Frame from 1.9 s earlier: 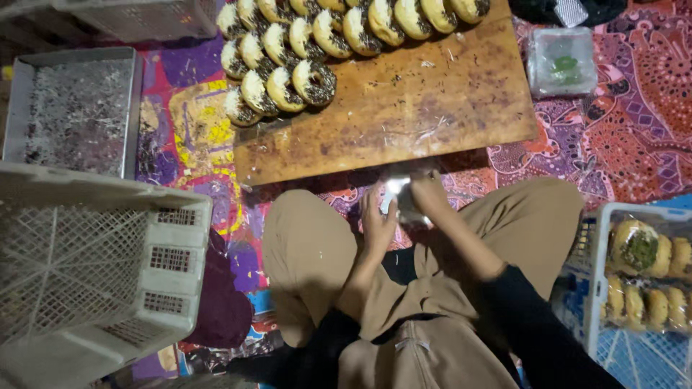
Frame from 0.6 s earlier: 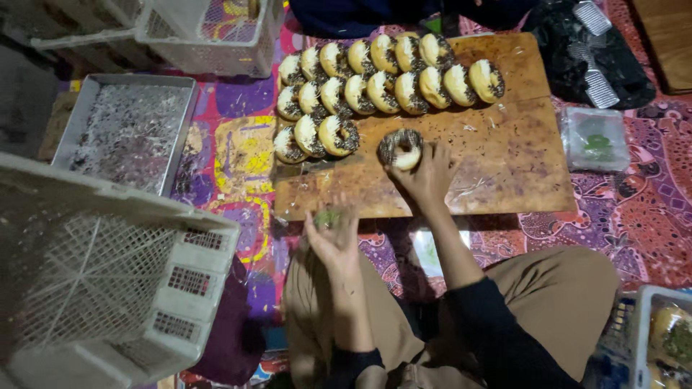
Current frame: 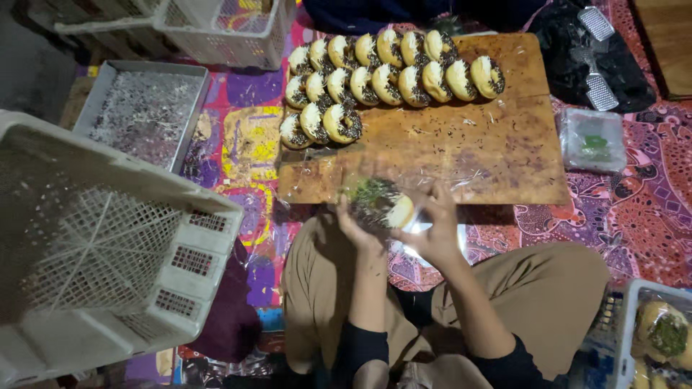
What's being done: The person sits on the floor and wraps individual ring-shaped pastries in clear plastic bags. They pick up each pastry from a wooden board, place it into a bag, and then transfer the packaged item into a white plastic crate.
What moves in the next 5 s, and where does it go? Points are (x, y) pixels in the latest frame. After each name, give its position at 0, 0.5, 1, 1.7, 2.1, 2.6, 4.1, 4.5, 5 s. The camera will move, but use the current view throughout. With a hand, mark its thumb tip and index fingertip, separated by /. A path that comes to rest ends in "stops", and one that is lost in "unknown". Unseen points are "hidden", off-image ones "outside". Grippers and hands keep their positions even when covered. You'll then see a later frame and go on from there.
ring pastry with chocolate and cheese topping: (385, 207) (400, 226) (444, 300) (389, 268) (355, 233) (387, 227) (390, 219) stops
ring pastry with chocolate and cheese topping: (343, 123) (343, 123) (343, 123) (343, 123) (343, 123) (343, 123) (418, 129) (439, 145) (400, 212)
clear plastic bag with green logo: (374, 200) (403, 223) (444, 294) (388, 274) (355, 233) (387, 227) (390, 219) stops
clear plastic bag with green logo: hidden hidden hidden hidden (444, 242) (429, 245) (283, 233) (337, 212) (392, 209)
left hand: (341, 196)/(347, 163) (367, 202)/(378, 197) (426, 274)/(414, 278) (350, 245)/(359, 229) (335, 237)/(335, 235) (378, 224)/(369, 225) (268, 224)/(275, 215) (318, 208)/(327, 198) (363, 208)/(373, 184)
right hand: (389, 225)/(399, 183) (419, 247)/(414, 240) (448, 288)/(436, 269) (391, 265)/(399, 220) (385, 233)/(382, 235) (437, 237)/(448, 234) (418, 150)/(428, 100) (420, 165)/(469, 123) (399, 237)/(454, 178)

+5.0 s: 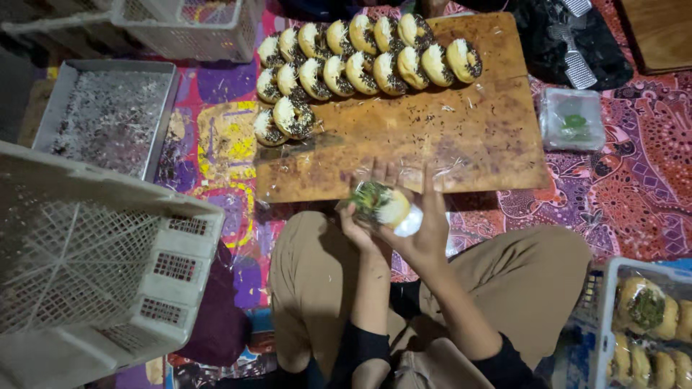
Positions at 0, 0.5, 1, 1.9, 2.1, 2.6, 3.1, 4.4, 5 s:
ring pastry with chocolate and cheese topping: (382, 204) (412, 281) (419, 301) (352, 269) (332, 230) (373, 216) stops
ring pastry with chocolate and cheese topping: (293, 117) (293, 117) (293, 117) (293, 117) (293, 117) (293, 117) (293, 117) (411, 142) (420, 147)
clear plastic bag with green logo: (374, 201) (410, 272) (419, 294) (352, 269) (332, 230) (373, 217) stops
clear plastic bag with green logo: hidden hidden hidden hidden (424, 233) (413, 231) (421, 233) (300, 221) (310, 227)
left hand: (346, 201)/(356, 177) (390, 230)/(397, 235) (406, 275)/(390, 280) (326, 228)/(332, 236) (308, 226)/(314, 228) (359, 216)/(354, 220) (412, 221)/(394, 202) (284, 222)/(291, 213) (295, 225)/(304, 218)
right hand: (382, 228)/(433, 168) (404, 251)/(402, 240) (430, 278)/(425, 262) (366, 226)/(359, 223) (363, 211)/(359, 217) (422, 219)/(437, 213) (436, 229)/(430, 219) (435, 159)/(427, 109) (406, 171)/(459, 132)

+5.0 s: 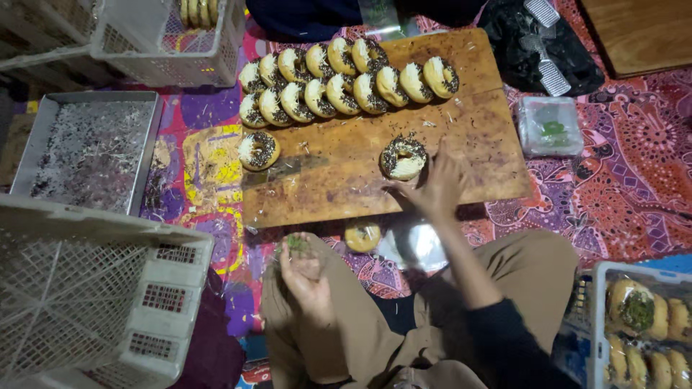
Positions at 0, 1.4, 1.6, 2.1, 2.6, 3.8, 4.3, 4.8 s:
ring pastry with chocolate and cheese topping: (403, 160) (376, 250) (408, 307) (405, 320) (356, 263) (369, 298) (319, 260) (371, 238)
clear plastic bag with green logo: (298, 249) (376, 243) (407, 295) (404, 312) (356, 260) (370, 298) (319, 259) (371, 238)
left hand: (284, 246)/(293, 239) (350, 238)/(334, 218) (401, 275)/(405, 272) (397, 295)/(394, 290) (363, 298)/(346, 274) (337, 273)/(347, 275) (302, 288)/(305, 285) (356, 234)/(351, 237)
right hand: (392, 184)/(442, 142) (391, 273)/(393, 263) (398, 270)/(393, 262) (420, 297)/(402, 283) (372, 284)/(379, 238) (384, 256)/(379, 261) (354, 269)/(354, 274) (421, 240)/(435, 230)

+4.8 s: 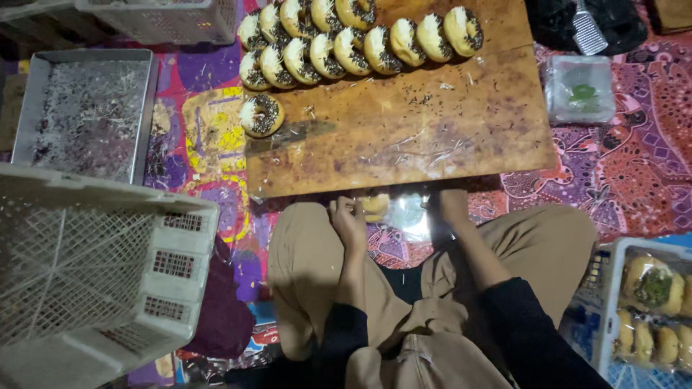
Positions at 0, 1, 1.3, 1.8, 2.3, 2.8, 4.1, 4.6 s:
ring pastry with chocolate and cheese topping: (261, 116) (261, 116) (274, 103) (367, 86) (370, 189) (381, 204) (430, 305) (386, 265)
clear plastic bag with green logo: (413, 214) (256, 208) (234, 236) (269, 190) (320, 175) (311, 169) (424, 289) (385, 261)
left hand: (358, 200)/(353, 203) (231, 214)/(244, 204) (224, 242)/(228, 225) (246, 193)/(256, 178) (301, 185)/(301, 159) (306, 179)/(302, 148) (408, 256)/(420, 246) (369, 244)/(380, 233)
right hand: (424, 206)/(438, 196) (286, 174)/(284, 169) (268, 119)/(286, 72) (362, 119)/(400, 67) (376, 219)/(419, 151) (386, 227)/(447, 149) (419, 258)/(420, 242) (497, 158)/(492, 143)

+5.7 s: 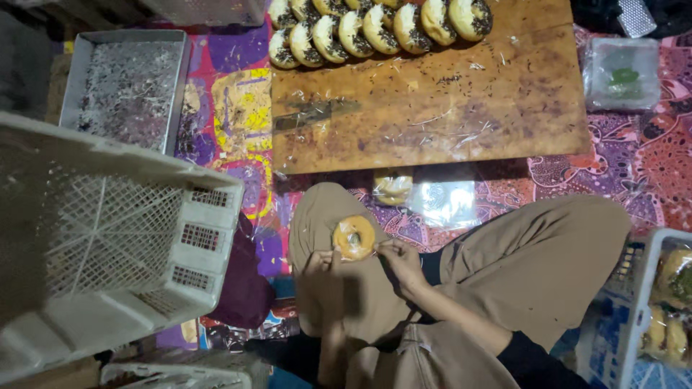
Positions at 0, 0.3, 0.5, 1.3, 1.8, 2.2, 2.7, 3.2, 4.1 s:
ring pastry with chocolate and cheese topping: hidden hidden hidden (354, 313) (497, 329) outside outside outside hidden
ring pastry with chocolate and cheese topping: hidden hidden hidden (348, 295) (503, 309) outside outside outside hidden
ring pastry with chocolate and cheese topping: (393, 187) (386, 200) (380, 211) (346, 276) (496, 288) outside outside outside hidden
ring pastry with chocolate and cheese topping: (354, 238) (395, 181) (393, 188) (345, 258) (485, 268) outside hidden hidden hidden
clear plastic bag with green logo: hidden hidden hidden (354, 313) (497, 329) outside outside outside hidden
clear plastic bag with green logo: hidden hidden hidden (348, 295) (503, 309) outside outside outside hidden
clear plastic bag with green logo: (393, 187) (386, 200) (380, 211) (346, 276) (496, 288) outside outside outside hidden
clear plastic bag with green logo: (354, 238) (395, 181) (393, 188) (345, 258) (485, 268) outside hidden hidden hidden
clear plastic bag with green logo: (446, 203) (446, 203) (446, 203) (446, 203) (446, 203) (446, 203) (446, 203) (436, 208) (322, 187)
left hand: (341, 241)/(337, 246) (384, 178)/(371, 178) (392, 165)/(390, 176) (363, 310)/(323, 254) (460, 313)/(456, 252) (525, 293)/(517, 241) (457, 248)/(454, 230) (404, 254)/(407, 246) (304, 177)/(313, 171)
right hand: (374, 245)/(377, 248) (401, 179)/(420, 175) (401, 175)/(401, 183) (368, 329)/(367, 237) (470, 340)/(490, 296) outside (652, 325)/(662, 311) (456, 184)/(454, 178) (457, 16)/outside

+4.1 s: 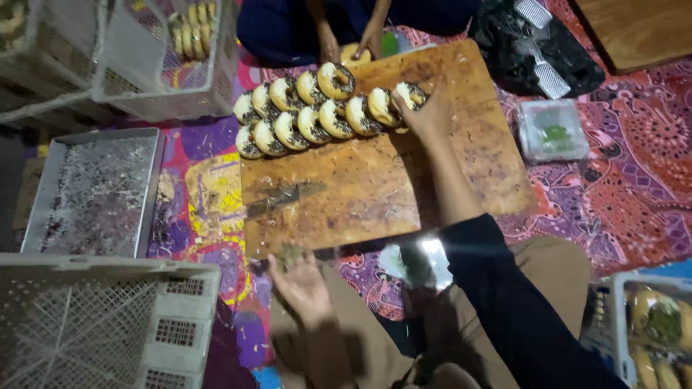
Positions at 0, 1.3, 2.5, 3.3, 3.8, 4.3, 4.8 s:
ring pastry with chocolate and cheese topping: (410, 100) (363, 246) (372, 305) (324, 308) (337, 266) (348, 259) (348, 259)
clear plastic bag with green logo: (292, 259) (360, 248) (372, 311) (324, 308) (337, 266) (348, 259) (348, 259)
clear plastic bag with green logo: hidden hidden hidden (414, 270) (405, 269) (425, 268) (335, 235)
left hand: (271, 255)/(279, 248) (336, 254)/(337, 223) (362, 338)/(338, 301) (305, 322)/(305, 327) (369, 246)/(363, 239) (424, 265)/(416, 256) (303, 225)/(315, 218)
right hand: (394, 96)/(441, 67) (388, 305)/(405, 271) (403, 332)/(412, 275) (352, 303)/(350, 306) (421, 251)/(424, 246) (437, 285)/(427, 275) (375, 215)/(377, 216)

